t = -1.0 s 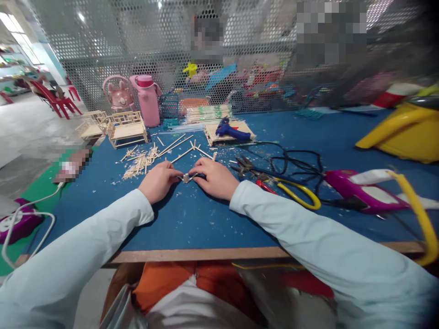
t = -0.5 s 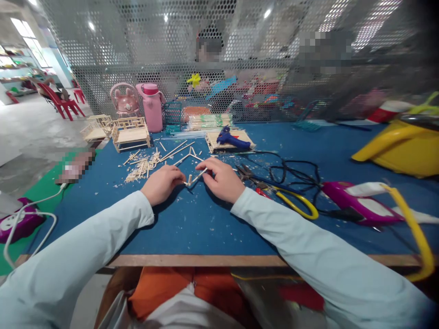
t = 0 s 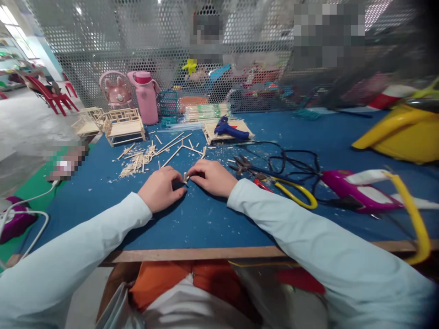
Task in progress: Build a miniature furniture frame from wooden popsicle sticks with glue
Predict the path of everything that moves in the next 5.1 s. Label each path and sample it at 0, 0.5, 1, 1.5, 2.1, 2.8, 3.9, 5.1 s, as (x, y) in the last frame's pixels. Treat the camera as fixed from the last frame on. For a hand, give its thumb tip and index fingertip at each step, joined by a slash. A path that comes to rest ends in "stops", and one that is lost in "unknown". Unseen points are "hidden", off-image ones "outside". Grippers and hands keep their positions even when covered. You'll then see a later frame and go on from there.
left hand: (183, 188)/(182, 183) (185, 183)/(184, 183) (181, 174)/(181, 175) (182, 177)/(184, 177) (181, 178)/(182, 179) (182, 176)/(183, 176) (180, 180)/(183, 179) (177, 176)/(180, 176)
right hand: (192, 178)/(187, 178) (188, 177)/(185, 178) (188, 177)/(185, 178) (188, 178)/(185, 179) (183, 179)/(182, 180) (184, 179)/(183, 181) (189, 178)/(186, 178) (203, 158)/(200, 152)

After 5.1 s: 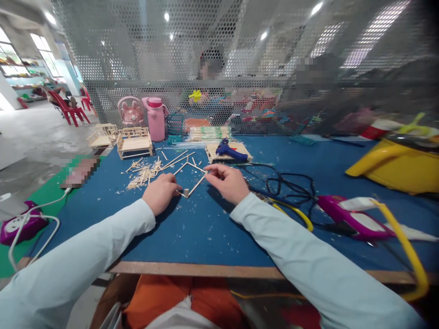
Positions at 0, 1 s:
right hand: (204, 176)/(202, 170) (213, 168)/(210, 163)

